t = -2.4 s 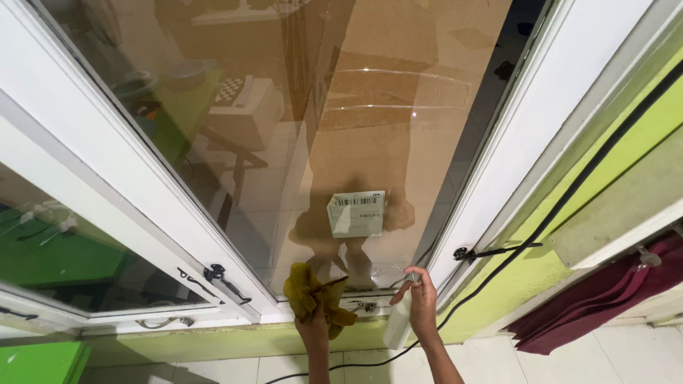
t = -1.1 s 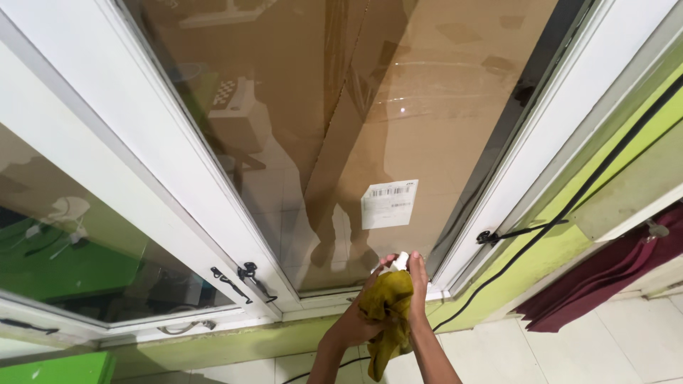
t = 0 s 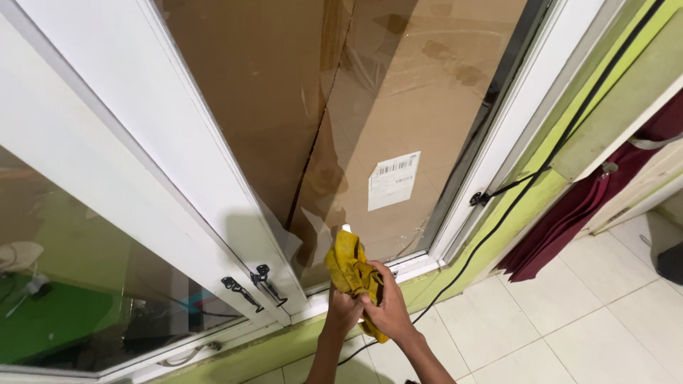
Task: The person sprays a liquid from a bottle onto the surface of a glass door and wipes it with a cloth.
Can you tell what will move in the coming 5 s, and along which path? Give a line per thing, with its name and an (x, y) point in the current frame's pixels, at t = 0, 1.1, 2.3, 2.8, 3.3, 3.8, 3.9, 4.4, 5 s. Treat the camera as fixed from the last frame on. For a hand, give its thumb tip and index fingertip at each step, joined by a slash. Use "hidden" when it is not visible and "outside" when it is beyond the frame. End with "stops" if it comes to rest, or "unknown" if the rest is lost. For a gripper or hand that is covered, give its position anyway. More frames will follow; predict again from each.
white spray bottle: (346, 230) (348, 268) (334, 276) (335, 277) (328, 274) (322, 271) (323, 271) (326, 275) (332, 262)
yellow cloth: (354, 275) (421, 264) (387, 263) (416, 250) (397, 259) (394, 234) (397, 229) (393, 253) (387, 227)
left hand: (374, 294)/(358, 262) (365, 270)/(339, 255) (348, 275)/(327, 265) (351, 270)/(325, 268) (344, 269)/(322, 264) (337, 265)/(317, 259) (339, 267)/(318, 260) (340, 272)/(320, 264) (349, 264)/(335, 251)
right hand: (360, 293)/(369, 263) (429, 257)/(438, 248) (382, 260)/(377, 259) (410, 246)/(406, 246) (388, 260)/(385, 257) (381, 239)/(386, 236) (381, 235)/(386, 234) (382, 263)/(385, 257) (385, 244)/(394, 228)

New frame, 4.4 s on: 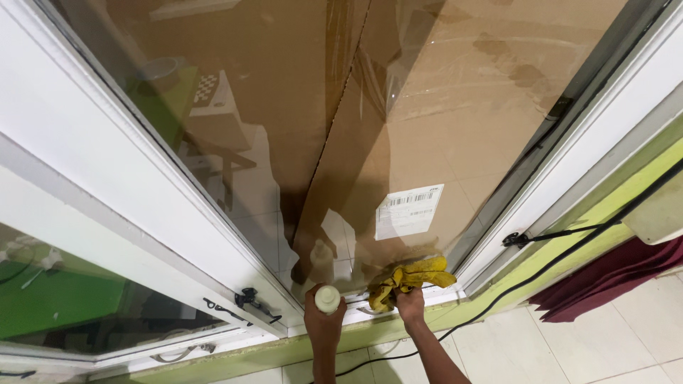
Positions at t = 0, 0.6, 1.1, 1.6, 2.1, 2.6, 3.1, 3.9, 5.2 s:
white spray bottle: (328, 300) (332, 291) (335, 288) (338, 290) (339, 290) (345, 293) (348, 294) (353, 289) (341, 296)
yellow cloth: (409, 278) (402, 257) (413, 278) (415, 272) (418, 256) (409, 281) (404, 287) (435, 276) (391, 288)
left hand: (343, 299)/(323, 286) (351, 297)/(337, 280) (352, 292)/(340, 273) (354, 293)/(342, 276) (357, 293)/(342, 277) (363, 296)/(346, 279) (363, 297)/(348, 280) (369, 288)/(348, 275) (359, 295)/(338, 283)
right hand: (395, 288)/(399, 281) (397, 276)/(411, 260) (400, 289)/(399, 288) (412, 270)/(410, 271) (415, 255)/(414, 248) (410, 282)/(414, 269) (397, 277)/(391, 281) (427, 275)/(427, 275) (376, 287)/(370, 287)

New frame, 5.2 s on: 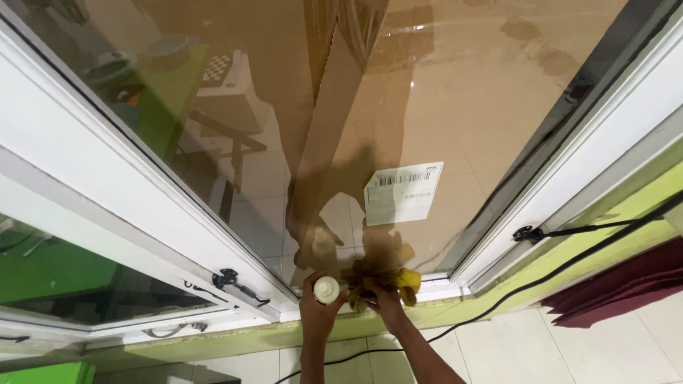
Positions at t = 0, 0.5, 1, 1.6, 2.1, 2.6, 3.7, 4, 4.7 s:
white spray bottle: (327, 290) (333, 293) (331, 286) (335, 281) (335, 280) (334, 281) (341, 282) (352, 286) (361, 288)
yellow cloth: (386, 285) (451, 279) (429, 268) (410, 253) (406, 277) (410, 253) (420, 267) (432, 267) (445, 256)
left hand: (346, 291)/(325, 276) (350, 297)/(333, 282) (350, 293)/(330, 272) (351, 285)/(337, 267) (349, 285)/(338, 269) (348, 284)/(337, 268) (356, 287)/(342, 266) (365, 295)/(354, 274) (378, 290)/(359, 273)
right hand: (370, 283)/(365, 282) (439, 273)/(448, 273) (421, 273)/(424, 271) (400, 260)/(401, 255) (394, 283)/(395, 270) (414, 267)/(415, 251) (412, 274)/(422, 264) (426, 274)/(435, 271) (437, 262)/(441, 266)

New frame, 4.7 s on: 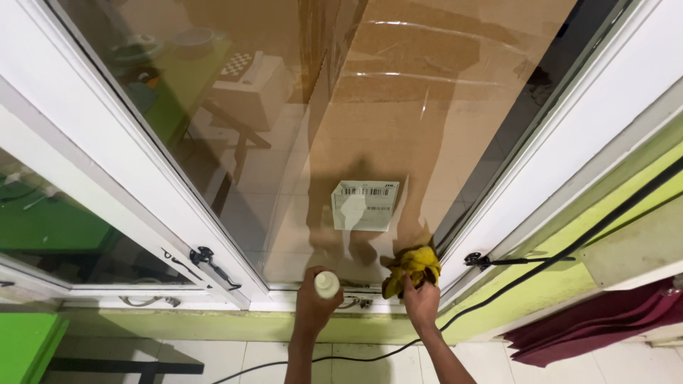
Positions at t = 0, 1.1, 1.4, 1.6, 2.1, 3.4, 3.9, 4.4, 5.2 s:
white spray bottle: (327, 285) (304, 267) (308, 267) (308, 271) (311, 284) (308, 284) (312, 283) stops
yellow cloth: (412, 269) (406, 281) (383, 284) (353, 280) (406, 277) (383, 284) (397, 278) (355, 275) (387, 273)
left hand: (342, 289)/(328, 271) (319, 274)/(307, 252) (322, 273)/(309, 252) (323, 275)/(311, 256) (325, 290)/(314, 269) (320, 290)/(310, 271) (325, 288)/(315, 270) stops
right hand: (404, 273)/(408, 278) (398, 282)/(403, 277) (374, 290)/(378, 279) (344, 283)/(350, 275) (396, 280)/(399, 298) (374, 282)/(375, 289) (392, 278)/(391, 288) (347, 278)/(348, 278) (376, 274)/(375, 285)

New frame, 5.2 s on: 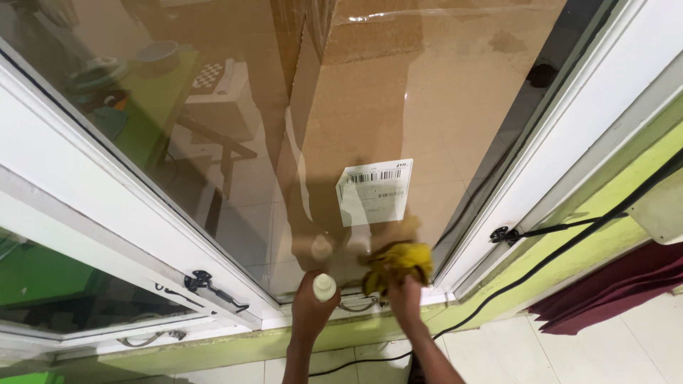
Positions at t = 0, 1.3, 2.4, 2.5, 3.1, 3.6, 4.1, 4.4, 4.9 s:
white spray bottle: (324, 287) (315, 276) (312, 296) (312, 295) (317, 294) (326, 293) (338, 290) stops
yellow cloth: (398, 266) (405, 243) (388, 288) (384, 285) (384, 260) (404, 279) (422, 275) (434, 262) (431, 280)
left hand: (339, 292)/(323, 273) (333, 279)/(312, 259) (329, 298)/(310, 280) (329, 296)/(310, 279) (335, 293)/(315, 278) (343, 292)/(324, 278) (354, 290)/(337, 273) stops
right hand: (387, 268)/(387, 281) (383, 257)/(402, 239) (373, 306)/(364, 293) (373, 298)/(364, 289) (375, 272)/(373, 260) (399, 274)/(409, 270) (427, 265)/(439, 264) (420, 259)/(450, 244) (422, 282)/(446, 272)

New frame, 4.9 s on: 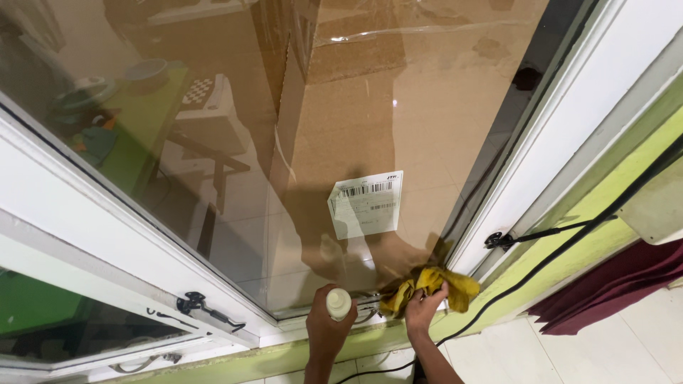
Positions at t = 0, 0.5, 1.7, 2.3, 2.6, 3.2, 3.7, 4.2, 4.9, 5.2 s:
white spray bottle: (338, 304) (335, 304) (325, 313) (327, 314) (322, 310) (318, 311) (313, 308) (307, 308) (316, 310) (322, 309)
yellow cloth: (429, 287) (426, 290) (440, 275) (424, 295) (417, 299) (387, 302) (390, 294) (396, 274) (389, 301) (401, 299)
left hand: (355, 303)/(336, 287) (351, 303)/(332, 286) (343, 312)/(319, 294) (358, 327)/(310, 290) (336, 313)/(319, 295) (345, 326)/(308, 289) (328, 315)/(309, 290) (323, 309)/(307, 292) (331, 310)/(315, 293) (337, 310)/(319, 293)
right hand: (420, 289)/(444, 279) (418, 286)/(438, 277) (430, 282)/(443, 267) (441, 283)/(430, 275) (411, 296)/(440, 282) (377, 308)/(401, 292) (376, 295)/(389, 282) (376, 276)/(390, 265) (380, 300)/(384, 287) (402, 298)/(416, 280)

